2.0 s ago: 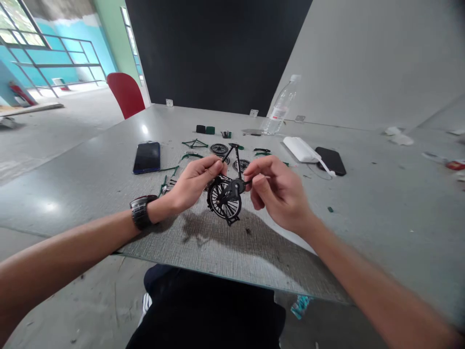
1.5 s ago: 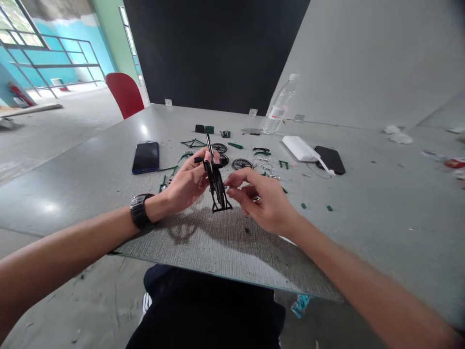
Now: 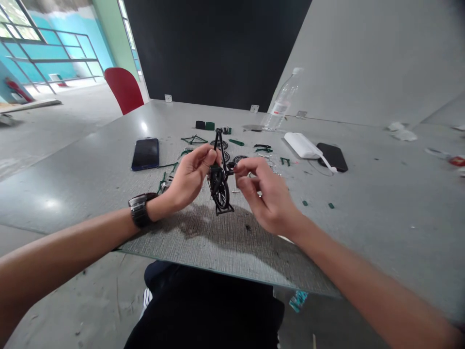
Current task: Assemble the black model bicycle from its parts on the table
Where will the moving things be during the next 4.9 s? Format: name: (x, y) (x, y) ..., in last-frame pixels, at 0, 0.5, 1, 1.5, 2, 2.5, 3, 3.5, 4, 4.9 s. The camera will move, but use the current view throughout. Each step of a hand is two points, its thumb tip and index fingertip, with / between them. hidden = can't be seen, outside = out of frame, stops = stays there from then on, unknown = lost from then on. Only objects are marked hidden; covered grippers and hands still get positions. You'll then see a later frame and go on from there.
black model bicycle frame with rear wheel: (220, 179) (228, 194) (224, 189) (225, 192) (219, 188) (223, 189) (223, 190) (224, 190) (229, 206) (229, 191)
left hand: (218, 149)/(217, 168) (229, 167)/(226, 182) (226, 158)/(223, 176) (227, 163)/(228, 178) (224, 163)/(220, 164) (226, 174)/(222, 174) (229, 177)/(224, 177) (229, 180)/(228, 183) (229, 205)/(230, 205) (236, 205)/(235, 196)
right hand: (237, 181)/(234, 178) (243, 179)/(240, 189) (241, 189)/(242, 199) (233, 204)/(240, 200) (228, 197)/(236, 199) (228, 198)/(231, 190) (230, 200)/(242, 201) (228, 202)/(242, 203) (237, 208)/(236, 202) (241, 191)/(228, 179)

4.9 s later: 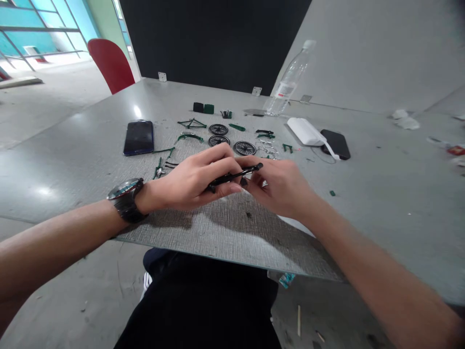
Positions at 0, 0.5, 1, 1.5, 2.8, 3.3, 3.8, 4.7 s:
black model bicycle frame with rear wheel: (231, 177) (291, 116) (255, 147) (238, 175) (232, 169) (229, 164) (234, 162) (196, 122)
left hand: (239, 191)/(238, 182) (240, 188)/(243, 135) (237, 179)/(230, 182) (235, 183)/(228, 187) (237, 172)/(219, 136) (236, 177)/(232, 162) (237, 175)/(230, 155) (213, 128)/(203, 123)
right hand: (243, 178)/(229, 165) (290, 128)/(288, 119) (261, 147)/(263, 151) (237, 164)/(245, 178) (239, 167)/(241, 157) (238, 169)/(237, 151) (240, 165)/(244, 158) (252, 171)/(248, 162)

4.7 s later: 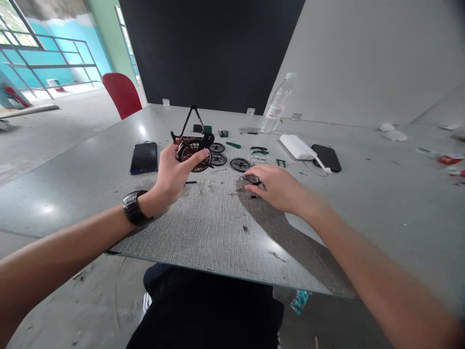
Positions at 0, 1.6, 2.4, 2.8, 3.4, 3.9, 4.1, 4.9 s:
black model bicycle frame with rear wheel: (193, 145) (184, 132) (196, 144) (201, 147) (215, 166) (222, 179) (224, 185) (224, 187)
small curved green fender: hidden hidden hidden hidden (246, 166) (254, 173) (255, 175) (255, 178)
left hand: (208, 150)/(200, 146) (197, 140)/(192, 137) (206, 151)/(202, 147) (212, 158)/(207, 154) (222, 170)/(223, 169) (206, 179)/(223, 158) (203, 178)/(225, 160) (202, 176)/(214, 180)

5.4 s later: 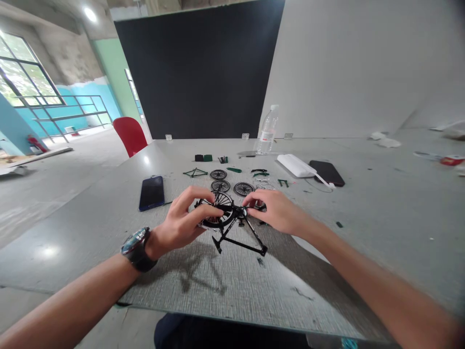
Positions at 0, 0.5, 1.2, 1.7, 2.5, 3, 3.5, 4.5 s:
black model bicycle frame with rear wheel: (230, 219) (230, 219) (231, 219) (231, 220) (232, 220) (232, 221) (232, 222) (220, 216)
left hand: (209, 212)/(219, 213) (209, 212)/(220, 213) (210, 213)/(220, 213) (208, 213)/(221, 214) (213, 216)/(220, 214) (217, 220)/(221, 215) (217, 221)/(221, 215) (221, 212)/(220, 208)

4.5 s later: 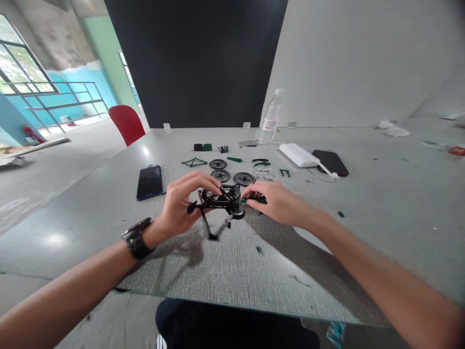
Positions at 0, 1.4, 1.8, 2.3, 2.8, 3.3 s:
black model bicycle frame with rear wheel: (219, 204) (189, 164) (198, 172) (203, 171) stops
small curved green fender: (253, 199) (240, 203) stops
left hand: (221, 201)/(220, 196) (191, 167)/(189, 165) (194, 179)/(197, 174) (173, 173)/(170, 166) unknown

